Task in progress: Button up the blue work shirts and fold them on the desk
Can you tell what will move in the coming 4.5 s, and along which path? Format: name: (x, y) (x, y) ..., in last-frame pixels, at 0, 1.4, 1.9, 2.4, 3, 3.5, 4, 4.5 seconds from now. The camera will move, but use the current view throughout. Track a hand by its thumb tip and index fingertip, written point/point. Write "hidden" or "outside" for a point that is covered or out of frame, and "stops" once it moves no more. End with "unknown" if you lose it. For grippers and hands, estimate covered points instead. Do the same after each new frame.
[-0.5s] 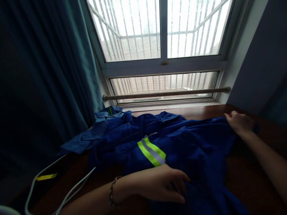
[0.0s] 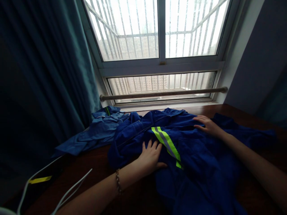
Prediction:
dark blue work shirt with reflective stripes: (188, 152) (217, 135) (212, 159) (202, 171) (179, 161) (180, 158) (181, 156) (178, 158)
left hand: (166, 167)/(163, 145) (138, 124)/(137, 120) (131, 121)/(126, 116) (186, 197)/(174, 163) (165, 137)/(156, 133) (172, 124)/(165, 122) (165, 125)/(162, 121) (166, 129)/(164, 124)
right hand: (197, 126)/(194, 120) (278, 138)/(252, 134) unknown

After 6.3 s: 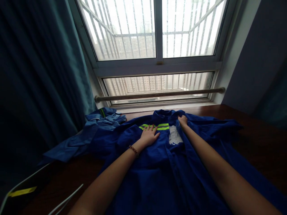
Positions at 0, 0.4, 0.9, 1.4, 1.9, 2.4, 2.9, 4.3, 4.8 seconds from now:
left hand: (160, 134)/(158, 127) (166, 132)/(167, 133) (167, 133)/(168, 130) (167, 132)/(167, 131) (166, 129)/(166, 129) (167, 128)/(165, 126) (167, 129)/(166, 127) (166, 130)/(162, 126) (166, 129)/(163, 125)
right hand: (177, 115)/(176, 118) (174, 121)/(171, 123) (172, 140)/(171, 138) (173, 121)/(174, 126) (169, 127)/(169, 126) (169, 127)/(169, 123) (169, 126)/(168, 123) (168, 127)/(168, 127) (168, 127)/(171, 127)

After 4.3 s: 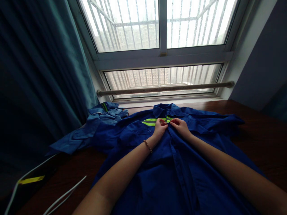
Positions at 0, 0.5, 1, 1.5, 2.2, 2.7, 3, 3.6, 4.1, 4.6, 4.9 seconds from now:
dark blue work shirt with reflective stripes: (175, 155) (174, 156) (179, 160) (176, 149) (175, 147) (174, 147) (173, 146) (173, 147) stops
left hand: (169, 125)/(164, 121) (169, 125)/(166, 121) (175, 141)/(173, 126) (169, 125)/(166, 118) (167, 131)/(168, 130) (168, 129)/(168, 129) (168, 130)/(166, 127) (170, 126)/(167, 128) (167, 127)/(164, 126) (169, 129)/(166, 124) (169, 128)/(168, 124)
right hand: (171, 123)/(171, 123) (171, 122)/(173, 122) (190, 152)/(183, 144) (176, 125)/(176, 123) (169, 131)/(169, 132) (168, 125)/(169, 129) (168, 126)/(167, 126) (168, 127)/(169, 127) (167, 129)/(170, 127) (170, 123)/(172, 129) (174, 141)/(173, 138)

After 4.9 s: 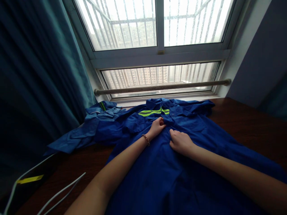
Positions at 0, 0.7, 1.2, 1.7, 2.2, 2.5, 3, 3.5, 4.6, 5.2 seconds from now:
left hand: (167, 126)/(166, 122) (168, 126)/(167, 124) (171, 141)/(169, 140) (171, 139)/(169, 137) (171, 133)/(167, 134) (169, 133)/(165, 133) (168, 133)/(163, 129) (172, 138)/(168, 131) (175, 136)/(176, 136) (174, 156)/(173, 154)
right hand: (172, 139)/(171, 136) (174, 133)/(172, 134) (172, 132)/(172, 139) (172, 135)/(168, 136) (172, 136)/(171, 136) (171, 135)/(172, 134) (170, 135)/(172, 133) (171, 132)/(173, 135) (185, 148)/(184, 148) (185, 158)/(187, 156)

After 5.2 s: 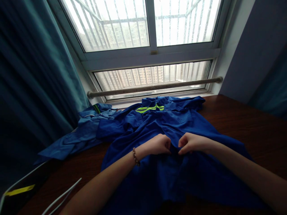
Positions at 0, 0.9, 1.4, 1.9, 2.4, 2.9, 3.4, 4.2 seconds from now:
left hand: (170, 154)/(169, 152) (172, 136)/(169, 136) (173, 142)/(172, 139) (177, 136)/(172, 137) (172, 132)/(170, 135) (173, 138)/(169, 132) (168, 133)/(164, 126) (172, 137)/(166, 128)
right hand: (181, 155)/(183, 153) (176, 136)/(172, 135) (177, 137)/(173, 138) (175, 139)/(176, 139) (174, 138)/(176, 135) (175, 135)/(176, 135) (173, 138)/(175, 142) (175, 146)/(169, 142)

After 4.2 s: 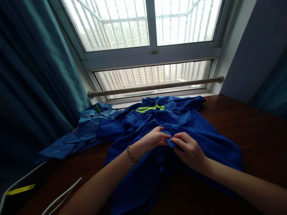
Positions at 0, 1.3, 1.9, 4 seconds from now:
left hand: (172, 137)/(167, 128) (174, 141)/(171, 139) (174, 142)/(171, 139) (180, 138)/(174, 136)
right hand: (175, 146)/(169, 142) (175, 138)/(176, 139) (179, 132)/(179, 138) (176, 132)/(177, 137)

